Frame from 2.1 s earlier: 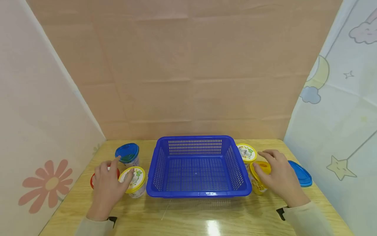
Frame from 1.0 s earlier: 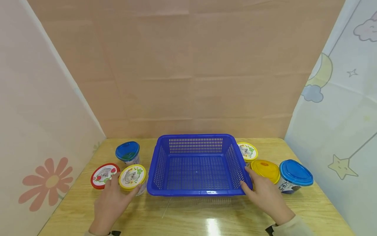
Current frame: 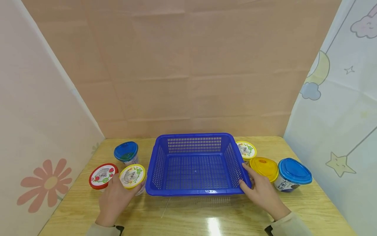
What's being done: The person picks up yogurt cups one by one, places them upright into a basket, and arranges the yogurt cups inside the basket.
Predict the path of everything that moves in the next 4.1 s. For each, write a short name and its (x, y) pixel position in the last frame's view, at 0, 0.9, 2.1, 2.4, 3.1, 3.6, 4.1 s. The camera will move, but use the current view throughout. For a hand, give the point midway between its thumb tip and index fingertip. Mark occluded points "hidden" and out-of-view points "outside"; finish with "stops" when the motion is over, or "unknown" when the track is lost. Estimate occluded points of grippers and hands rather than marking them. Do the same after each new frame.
yogurt cup with yellow-rimmed white lid: (134, 179) (132, 177) (129, 160) (134, 153) (153, 140) (166, 139) (174, 144)
left hand: (132, 184) (130, 181) (127, 161) (132, 155) (150, 140) (166, 139) (172, 143)

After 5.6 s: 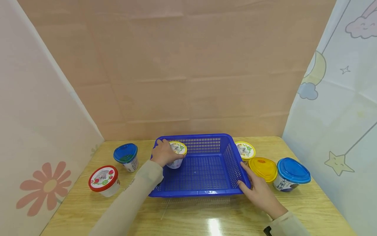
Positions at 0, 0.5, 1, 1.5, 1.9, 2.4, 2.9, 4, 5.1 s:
left hand: (177, 151) (175, 156) (174, 157) (174, 156) (174, 155) (171, 151) (152, 150) (95, 180) (103, 180)

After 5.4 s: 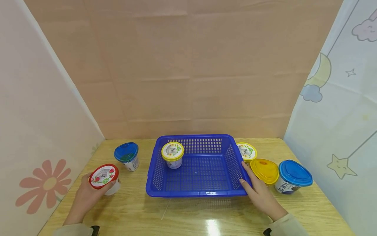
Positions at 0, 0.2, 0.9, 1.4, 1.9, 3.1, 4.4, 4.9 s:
yogurt cup with red-rimmed lid: (105, 180) (105, 179) (108, 178) (110, 173) (114, 168) (129, 156) (164, 160) (168, 165)
left hand: (102, 179) (102, 178) (103, 178) (108, 174) (111, 169) (126, 156) (165, 158) (169, 163)

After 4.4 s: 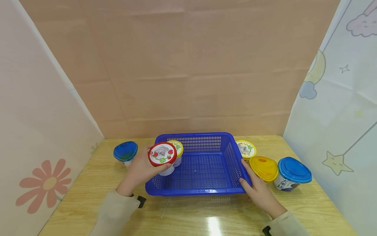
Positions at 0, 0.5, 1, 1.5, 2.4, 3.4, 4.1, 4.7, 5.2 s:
yogurt cup with red-rimmed lid: (163, 158) (168, 163) (170, 168) (171, 170) (171, 175) stops
left hand: (164, 156) (168, 162) (171, 165) (171, 169) (170, 176) (170, 175) (167, 167) (134, 153) (117, 153)

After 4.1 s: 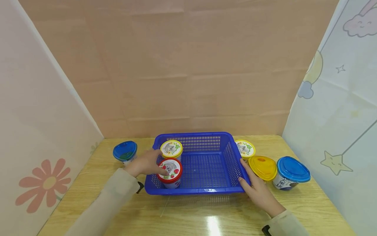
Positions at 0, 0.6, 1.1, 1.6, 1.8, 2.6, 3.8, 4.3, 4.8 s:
yogurt cup with blue and green lid: (126, 154) (126, 154) (126, 154) (127, 155) (127, 155) (127, 155) (127, 152) (129, 150) (132, 146)
left hand: (167, 166) (133, 153) (117, 153) (122, 151) (123, 151) (123, 152) (123, 149) (125, 146) (128, 143)

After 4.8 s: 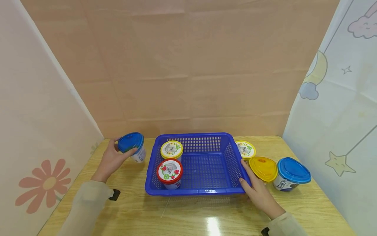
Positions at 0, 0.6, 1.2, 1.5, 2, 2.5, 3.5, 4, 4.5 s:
yogurt cup with blue and green lid: (133, 147) (135, 143) (142, 138) (148, 135) (161, 134) (174, 135) (190, 141) (192, 145) (193, 148)
left hand: (128, 143) (130, 140) (137, 135) (144, 132) (158, 131) (173, 132) (190, 138) (194, 140) (195, 144)

